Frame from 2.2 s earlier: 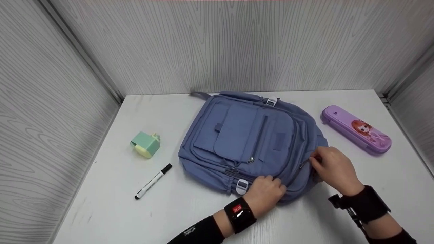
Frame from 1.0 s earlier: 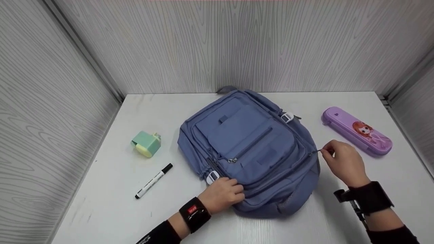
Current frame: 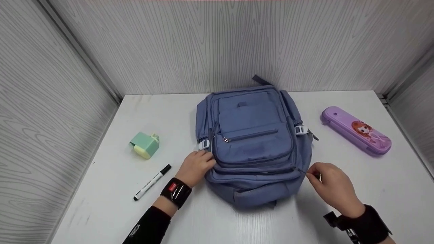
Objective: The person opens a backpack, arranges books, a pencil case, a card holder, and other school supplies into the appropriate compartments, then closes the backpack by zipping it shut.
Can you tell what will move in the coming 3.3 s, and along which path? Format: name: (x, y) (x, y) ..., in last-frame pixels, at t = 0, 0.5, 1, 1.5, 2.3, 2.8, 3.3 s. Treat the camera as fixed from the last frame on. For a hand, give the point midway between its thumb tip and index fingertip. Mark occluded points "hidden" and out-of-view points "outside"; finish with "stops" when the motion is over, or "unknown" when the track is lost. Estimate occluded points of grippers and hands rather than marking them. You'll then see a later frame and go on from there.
left hand: (209, 160) (210, 149) (259, 170) (264, 172) (261, 177) (259, 179) unknown
right hand: (305, 172) (297, 176) (293, 175) (291, 176) (306, 145) (306, 124) unknown

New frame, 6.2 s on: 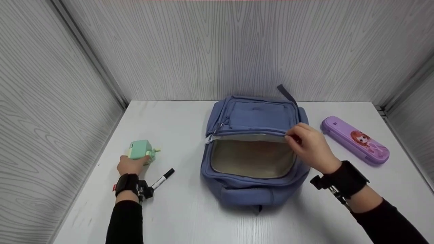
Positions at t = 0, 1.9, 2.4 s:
right hand: (284, 133) (285, 123) (285, 130)

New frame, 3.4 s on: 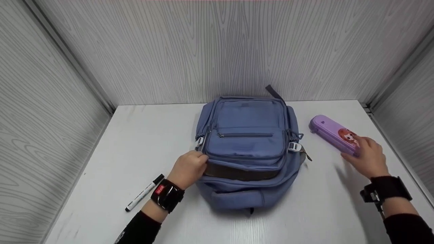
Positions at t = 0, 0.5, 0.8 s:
right hand: (342, 142) (352, 149) (351, 152)

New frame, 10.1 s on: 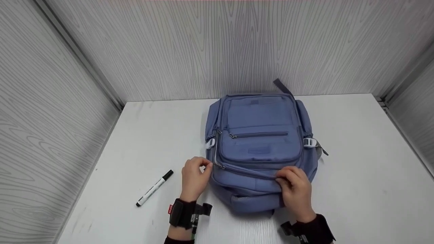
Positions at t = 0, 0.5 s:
right hand: (273, 171) (282, 175)

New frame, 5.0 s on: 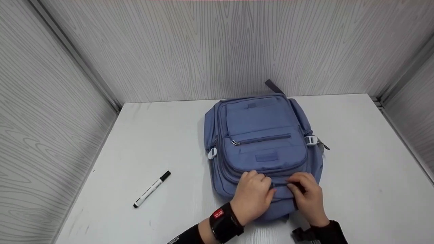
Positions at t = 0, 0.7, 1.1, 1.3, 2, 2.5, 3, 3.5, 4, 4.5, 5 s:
left hand: (269, 184) (245, 172) (242, 167) (240, 169) (240, 169) (239, 169) (240, 171) (238, 171) (240, 169) (239, 166) (240, 164)
right hand: (284, 178) (272, 178) (270, 182) (269, 183) (305, 170) (321, 147) (313, 128) (310, 118) (311, 127) (284, 158) (282, 160)

